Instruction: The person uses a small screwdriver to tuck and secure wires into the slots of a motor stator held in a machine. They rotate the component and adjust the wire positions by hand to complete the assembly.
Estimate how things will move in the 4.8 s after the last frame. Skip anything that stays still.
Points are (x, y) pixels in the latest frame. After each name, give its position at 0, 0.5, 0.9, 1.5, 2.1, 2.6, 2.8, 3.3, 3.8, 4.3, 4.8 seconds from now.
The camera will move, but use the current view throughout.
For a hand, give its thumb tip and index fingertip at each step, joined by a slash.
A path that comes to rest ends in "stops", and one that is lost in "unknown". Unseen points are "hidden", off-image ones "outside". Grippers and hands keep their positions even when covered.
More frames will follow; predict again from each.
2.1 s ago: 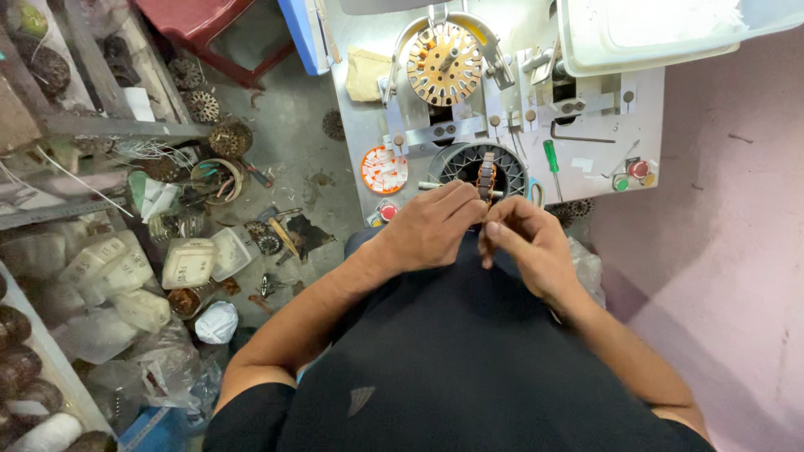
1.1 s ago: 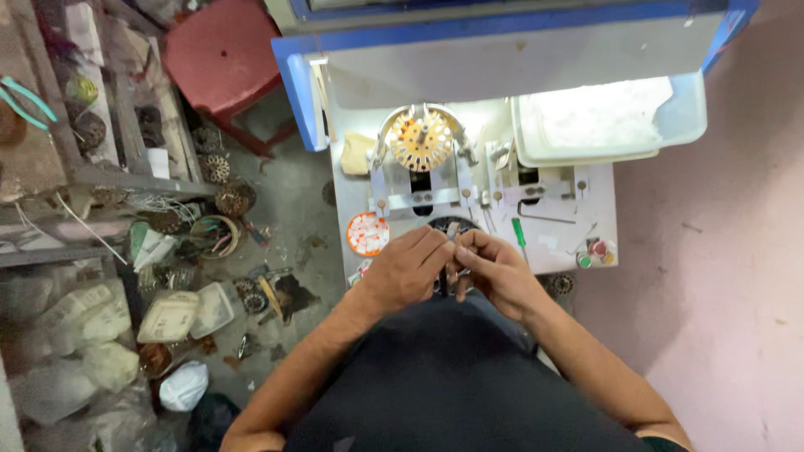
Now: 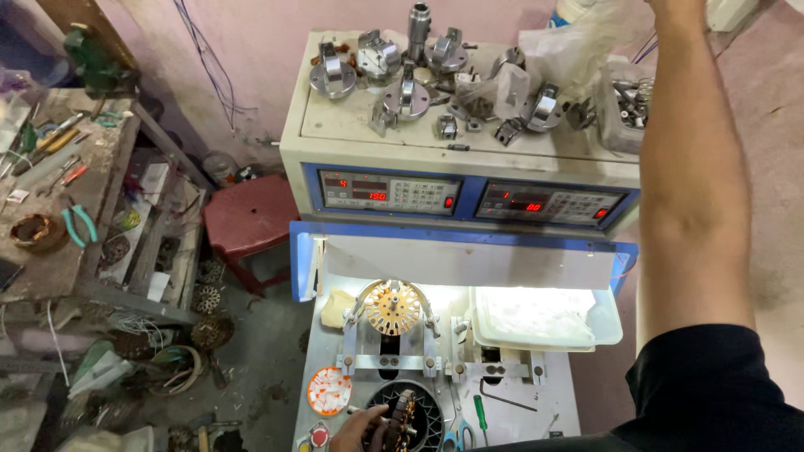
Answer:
copper-wound motor stator with shaft: (401, 424) (392, 394) (386, 434) (371, 436) (373, 444) (360, 445) (359, 445) (356, 445) (353, 440) (354, 437) (350, 443)
green-handled screwdriver: (481, 418) (481, 418) (481, 418) (481, 418) (479, 413) outside outside outside outside (414, 451) outside
left hand: (382, 423)/(384, 399) (376, 389)/(380, 383) (359, 439)/(365, 432) (359, 423)/(361, 415) (347, 451)/(371, 408) (350, 450)/(374, 431) (350, 446)/(370, 430) (348, 447)/(368, 428) (345, 443)/(365, 427) (348, 429)/(365, 423) (338, 447)/(364, 429)
right hand: (620, 53)/(620, 59) (454, 387)/(456, 370) outside/(397, 437) outside/(379, 433) (468, 415)/(481, 413) outside outside outside outside (383, 445)/(414, 439) outside

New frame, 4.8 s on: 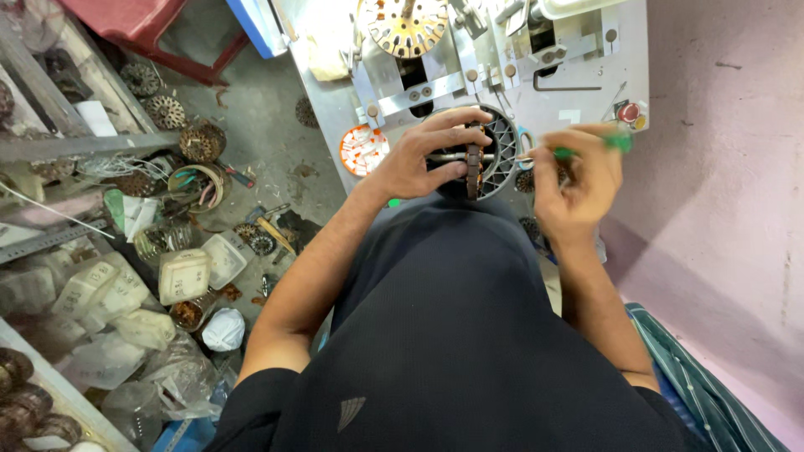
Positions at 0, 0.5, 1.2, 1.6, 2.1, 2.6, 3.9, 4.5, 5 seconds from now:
green-handled screwdriver: (568, 152) (518, 127) (554, 148) (552, 159) (510, 202) (519, 207) (518, 204) (507, 201) (515, 180)
small white insulation piece: hidden hidden hidden hidden (451, 181) (481, 189) (491, 171) (488, 169) hidden
left hand: (462, 170)/(483, 140) (468, 172)/(487, 140) (354, 152)/(348, 143) (356, 154)/(351, 150) (432, 184)/(431, 172) (474, 191)/(472, 180) (473, 179)/(489, 146) (474, 174)/(488, 146) (473, 168)/(486, 145)
right hand: (542, 146)/(550, 136) (490, 156)/(493, 146) (541, 127)/(537, 111) (543, 137)/(536, 129) (475, 190)/(481, 162) (490, 188)/(493, 181) (496, 176)/(503, 169) (492, 175)/(495, 167) (488, 174)/(490, 162)

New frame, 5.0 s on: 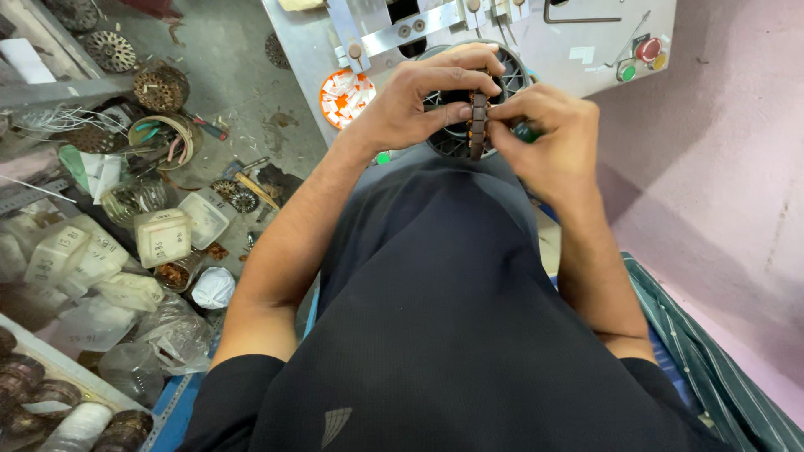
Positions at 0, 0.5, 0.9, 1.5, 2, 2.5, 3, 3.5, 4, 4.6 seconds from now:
green-handled screwdriver: (525, 132) (540, 101) (547, 101) (555, 116) (571, 143) (540, 153) (572, 120) (531, 140) (624, 132) (570, 157)
left hand: (474, 117)/(491, 88) (470, 134)/(495, 82) (462, 132)/(495, 86) (472, 129)/(486, 56) (488, 156)/(504, 67) (471, 130)/(499, 86) (470, 118)/(501, 85) (474, 119)/(499, 84) (359, 111)/(351, 98) (362, 110)/(348, 108)
right hand: (492, 124)/(495, 109) (494, 118)/(499, 103) (498, 117)/(508, 101) (543, 103)/(578, 56) (534, 134)/(619, 134) (513, 134)/(557, 162) (534, 118)/(604, 113) (509, 128)/(549, 143) (597, 114)/(661, 109) (574, 126)/(574, 108)

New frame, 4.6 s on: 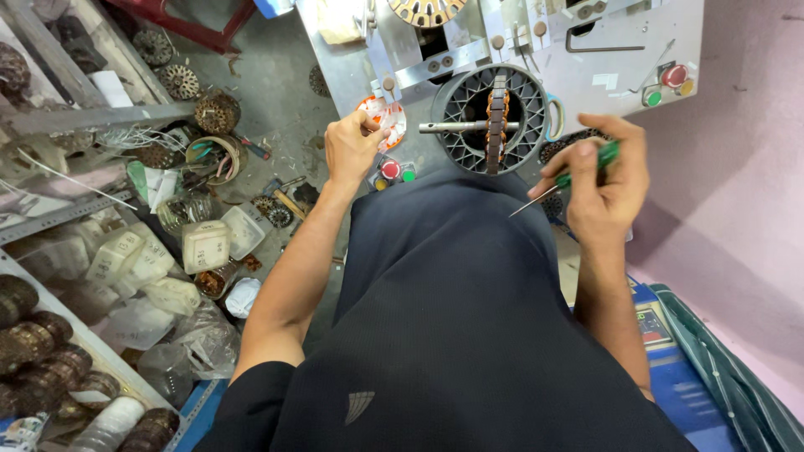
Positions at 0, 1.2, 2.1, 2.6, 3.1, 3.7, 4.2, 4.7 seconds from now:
copper-wound motor stator with shaft: (496, 123) (496, 123) (496, 123) (488, 131) (489, 136) (486, 135) (480, 139) (480, 145)
green-handled screwdriver: (579, 172) (526, 174) (540, 189) (543, 177) (530, 180) (519, 168) (550, 134) (554, 128)
small white insulation piece: hidden (486, 165) (501, 161) (509, 144) (503, 140) (496, 140) (498, 144) hidden
left hand: (387, 130)/(375, 128) (475, 164)/(476, 153) (491, 164)/(488, 148) (475, 138)/(487, 93) (482, 152)/(500, 115) (485, 139)/(499, 114) (479, 153)/(499, 111) (473, 148)/(499, 112)
right hand: (582, 142)/(583, 126) (490, 157)/(502, 150) (503, 161)/(516, 155) (514, 149)/(524, 140) (505, 147)/(514, 140) (500, 147)/(504, 139) (507, 149)/(508, 132) (510, 146)/(522, 136)

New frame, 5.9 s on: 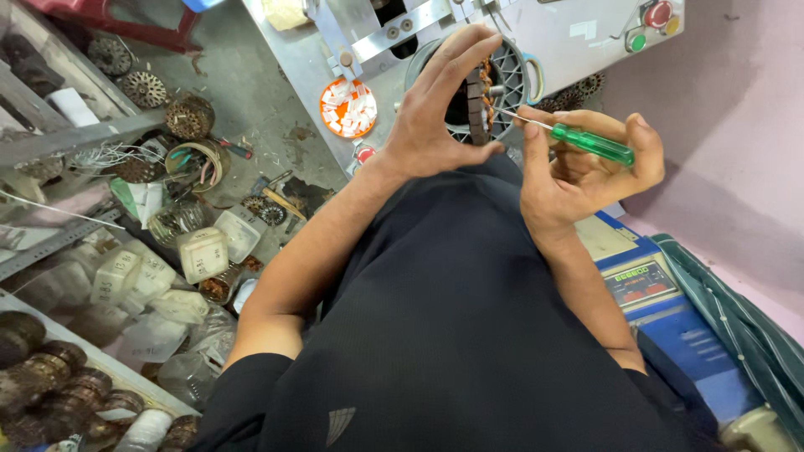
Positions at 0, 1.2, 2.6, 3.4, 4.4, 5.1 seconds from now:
copper-wound motor stator with shaft: (479, 98) (471, 105) (458, 104) (458, 104) (458, 104) (471, 107)
green-handled screwdriver: (572, 136) (558, 111) (621, 441) (481, 178) (524, 174) (527, 144)
small white insulation piece: hidden hidden hidden (425, 179) (472, 162) (488, 114)
left hand: (495, 145)/(490, 43) (466, 112)/(486, 76) (348, 136)/(325, 150) (419, 187)/(409, 178) (464, 166)/(463, 155) (465, 122)/(484, 60)
right hand: (533, 123)/(632, 119) (524, 113)/(594, 97) (538, 377)/(554, 353) (437, 182)/(442, 169) (481, 162)/(486, 154) (493, 119)/(502, 108)

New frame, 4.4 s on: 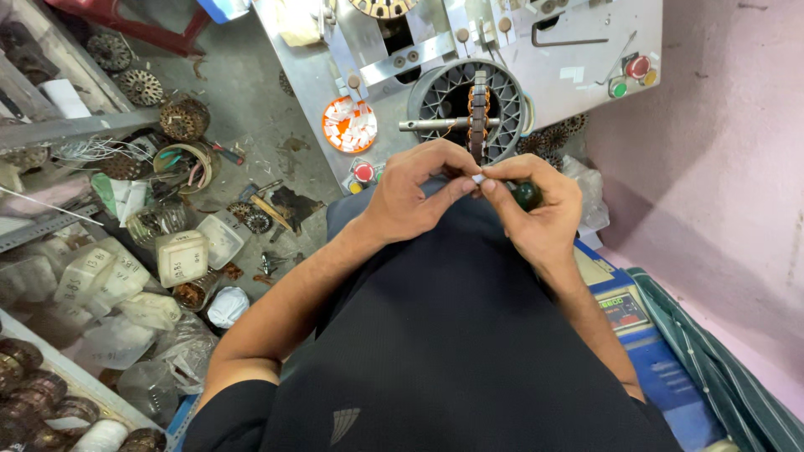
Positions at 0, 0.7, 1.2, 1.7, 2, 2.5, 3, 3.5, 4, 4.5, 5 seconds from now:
copper-wound motor stator with shaft: (479, 121) (485, 126) (479, 127) (477, 126) (476, 131) (470, 134) (476, 129) (485, 133) (496, 130) stops
green-handled screwdriver: (524, 193) (527, 167) (515, 164) (508, 159) (528, 139) (531, 120) (527, 125) (596, 144) (546, 179) (558, 147) (551, 118)
small white insulation piece: (477, 178) (494, 137) (488, 132) (487, 134) hidden hidden hidden hidden hidden hidden hidden
left hand: (470, 181)/(471, 170) (474, 142)/(497, 88) (469, 140)/(493, 109) (471, 137)/(490, 113) (470, 136)/(490, 110) (466, 146)/(486, 112) (477, 136)/(485, 107) (497, 178)/(509, 82) (483, 145)/(507, 101) (484, 138)/(509, 103) (486, 132)/(506, 104)
right hand: (485, 180)/(490, 172) (498, 143)/(508, 132) (492, 141)/(498, 133) (491, 145)/(491, 135) (493, 140)/(496, 127) (489, 138)/(495, 125) (496, 141)/(500, 123) (575, 135)/(632, 119) (521, 166)/(576, 185) (533, 143)/(590, 138) (528, 123)/(572, 103)

